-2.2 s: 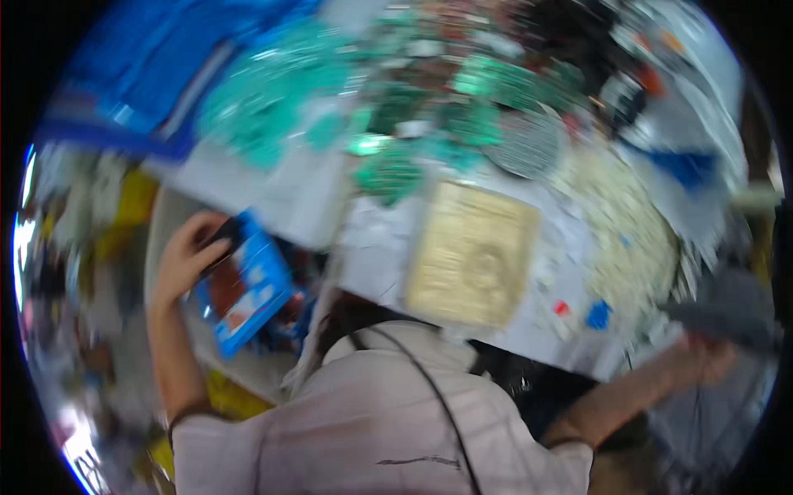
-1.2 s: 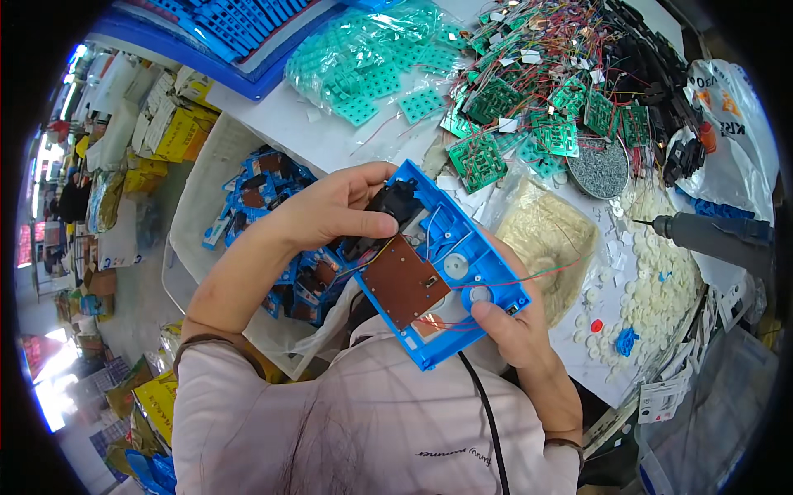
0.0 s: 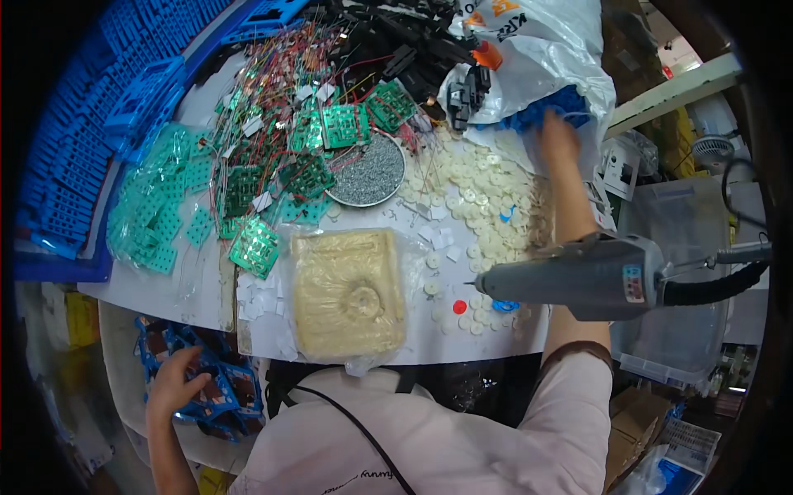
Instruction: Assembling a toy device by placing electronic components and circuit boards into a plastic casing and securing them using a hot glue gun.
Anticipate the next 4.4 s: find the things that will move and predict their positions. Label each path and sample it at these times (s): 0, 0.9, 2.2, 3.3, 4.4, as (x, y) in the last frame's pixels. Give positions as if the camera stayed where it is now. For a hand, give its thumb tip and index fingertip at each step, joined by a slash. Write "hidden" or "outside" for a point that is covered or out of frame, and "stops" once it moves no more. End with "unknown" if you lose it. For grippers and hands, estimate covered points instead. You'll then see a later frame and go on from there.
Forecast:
blue plastic casing with keypad holes: hidden hidden (140, 100) (358, 274) (347, 294)
left hand: (206, 382)/(197, 351) (366, 326)/(360, 298) (137, 115)/(123, 114) (276, 320)/(255, 238) (266, 284)/(326, 274)
right hand: (538, 125)/(548, 118) (392, 314)/(393, 296) (397, 329)/(390, 310) (382, 337)/(367, 292) (375, 379)/(335, 372)

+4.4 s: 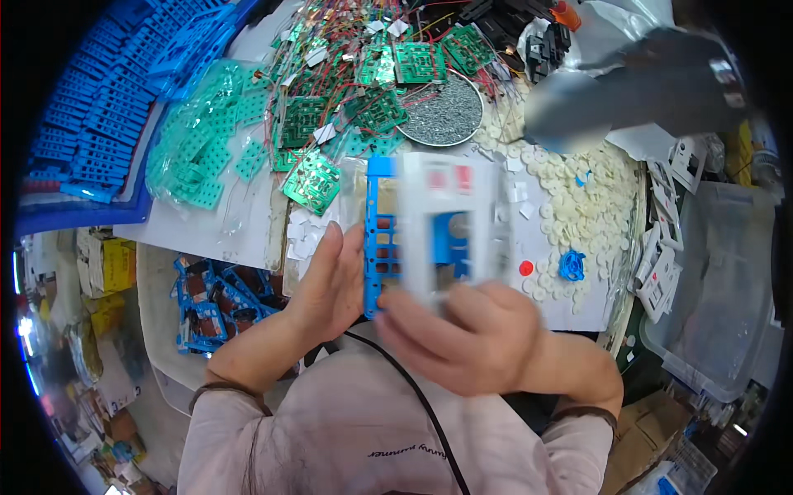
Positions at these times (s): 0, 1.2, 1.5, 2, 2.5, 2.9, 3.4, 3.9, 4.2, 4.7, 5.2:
blue plastic casing with keypad holes: (415, 238) (383, 234) (379, 233) (369, 235) (363, 235) (346, 243) (356, 215) (372, 209) (382, 220) (412, 197) (399, 313)
white printed faceplate: (454, 233) (363, 247) (357, 245) (352, 247) (348, 252) (337, 263) (343, 226) (356, 225) (370, 237) (397, 215) (393, 295)
left hand: (326, 216)/(391, 214) (317, 241)/(298, 188) (312, 237)/(292, 188) (311, 248)/(286, 197) (292, 256)/(287, 214) (282, 266)/(293, 230) (287, 215)/(295, 184) (287, 206)/(313, 194) (287, 183)/(318, 189) (299, 195)/(329, 224) (303, 217)/(348, 221)
right hand: (436, 336)/(395, 324) (437, 235)/(414, 221) (425, 236)/(406, 217) (388, 266)/(396, 215) (392, 269)/(395, 220) (376, 280)/(375, 231) (387, 293)/(389, 214) (391, 301)/(399, 227) (418, 283)/(419, 243) (450, 254)/(441, 228) (461, 288)/(457, 265)

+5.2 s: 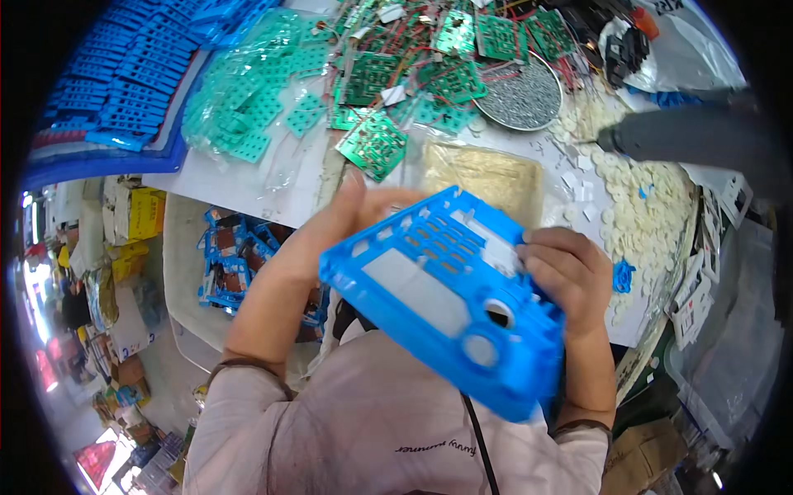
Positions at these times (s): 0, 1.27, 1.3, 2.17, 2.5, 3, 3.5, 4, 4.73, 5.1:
gray electric screwdriver: (700, 136) (700, 136) (700, 136) (700, 136) (700, 136) (700, 136) (700, 136) (710, 161) (715, 246) (715, 246)
blue plastic casing with keypad holes: (452, 297) (468, 218) (468, 218) (484, 215) (484, 215) (479, 217) (475, 218) (470, 218) (464, 218) (472, 220)
white printed faceplate: (452, 278) (475, 177) (475, 176) (480, 174) (480, 174) (480, 177) (479, 176) (477, 176) (475, 175) (492, 176)
small white plastic gear: hidden (579, 192) (586, 189) (506, 288) (507, 257) (497, 238) stops
left hand: (369, 180)/(413, 191) (458, 279)/(484, 246) (459, 278)/(485, 246) (495, 302)/(480, 307) (476, 285)/(479, 268) (462, 259)/(484, 239) (463, 259)/(488, 240) (463, 263)/(490, 243) (474, 270)/(483, 242) (493, 189)/(496, 173)
right hand: (519, 281)/(524, 257) (567, 207)/(574, 177) (581, 200)/(587, 174) (516, 291)/(522, 287) (518, 255)/(523, 257) (501, 239)/(516, 247) (510, 229)/(527, 230) (722, 202)/(718, 170) (743, 246)/(732, 184) (731, 240)/(726, 185)

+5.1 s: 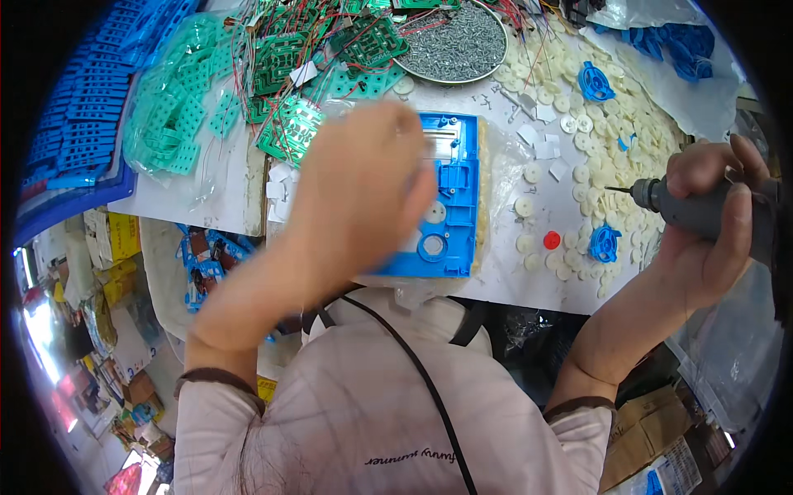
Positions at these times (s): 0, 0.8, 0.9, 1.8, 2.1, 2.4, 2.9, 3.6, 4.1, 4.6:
gray electric screwdriver: (721, 213) (679, 279) (673, 313) (660, 320) (656, 318) (654, 314) (648, 322) (583, 278) (565, 262) (540, 261)
white printed faceplate: (439, 145) (439, 145) (439, 145) (411, 145) (408, 146) (407, 146) (409, 144) (419, 146) stops
left hand: (422, 159)/(424, 139) (459, 238)/(450, 229) (449, 253)/(445, 244) (413, 268)/(428, 229) (416, 268)/(424, 229) (422, 262)/(437, 225) (401, 247)/(431, 223) (395, 242)/(424, 232) (400, 237)/(424, 230) (407, 237)/(419, 229)
right hand: (742, 207)/(731, 133) (656, 324)/(691, 230) (617, 377)/(667, 300) (622, 359)/(656, 300) (623, 358)/(662, 299) (628, 360)/(665, 297) (577, 364)/(621, 292) (481, 283)/(517, 218) (457, 276)/(492, 216) (451, 263)/(485, 220)

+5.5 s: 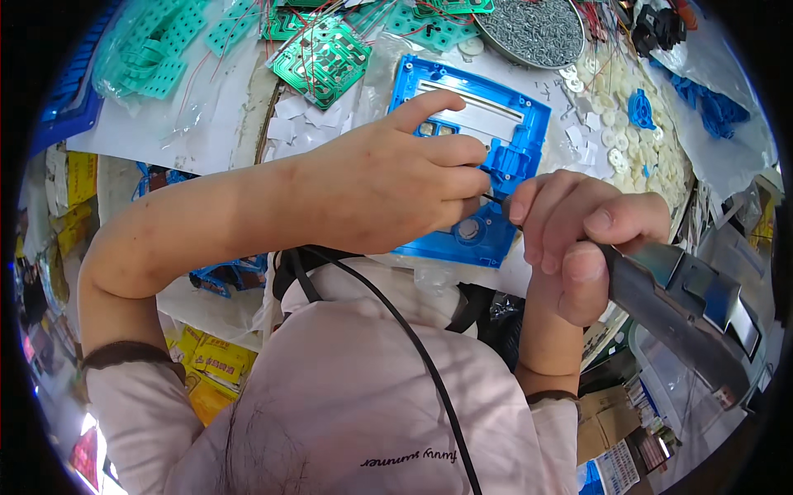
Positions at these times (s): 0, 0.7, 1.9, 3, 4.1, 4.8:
gray electric screwdriver: (644, 282) (643, 266) (761, 292) stops
green rubber keypad: (232, 27) (232, 27) (232, 27) (378, 233) (428, 156) (422, 160)
left hand: (440, 218)/(450, 210) (441, 234)/(448, 217) (284, 95)/(274, 87) (366, 217)/(353, 211) (369, 199)/(402, 181) (321, 2)/(298, 1)
right hand: (578, 269)/(604, 212) (570, 261)/(591, 200) (697, 362)/(731, 361) (413, 262)/(402, 242) (446, 178)/(455, 111) (392, 265)/(414, 149)

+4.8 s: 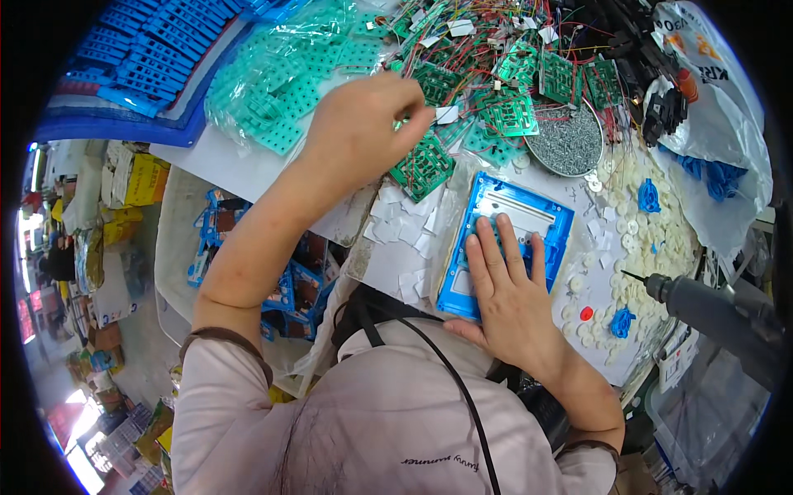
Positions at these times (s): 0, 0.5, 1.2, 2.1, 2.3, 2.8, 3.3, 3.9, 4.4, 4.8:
green and brown circuit board with wires: (421, 165) (423, 115) (396, 164) (419, 231) (425, 258) (412, 250) (417, 292) (496, 268) (493, 247) (492, 245)
left hand: (421, 117)/(403, 111) (410, 148)/(382, 143) (372, 180)/(387, 136) (398, 244)/(429, 196) (416, 272)/(435, 246) (400, 260)/(415, 236) (398, 295)/(412, 277) (436, 338)/(455, 278) (407, 346)/(425, 304) (452, 317)/(477, 276)
right hand: (448, 326)/(475, 239) (479, 298)/(488, 218) (519, 196)/(499, 213) (482, 211)/(471, 224) (464, 245)/(465, 256) (488, 268)/(476, 264) (574, 444)/(555, 399) (507, 269)/(508, 247) (496, 240)/(501, 216) (507, 215)/(539, 171)

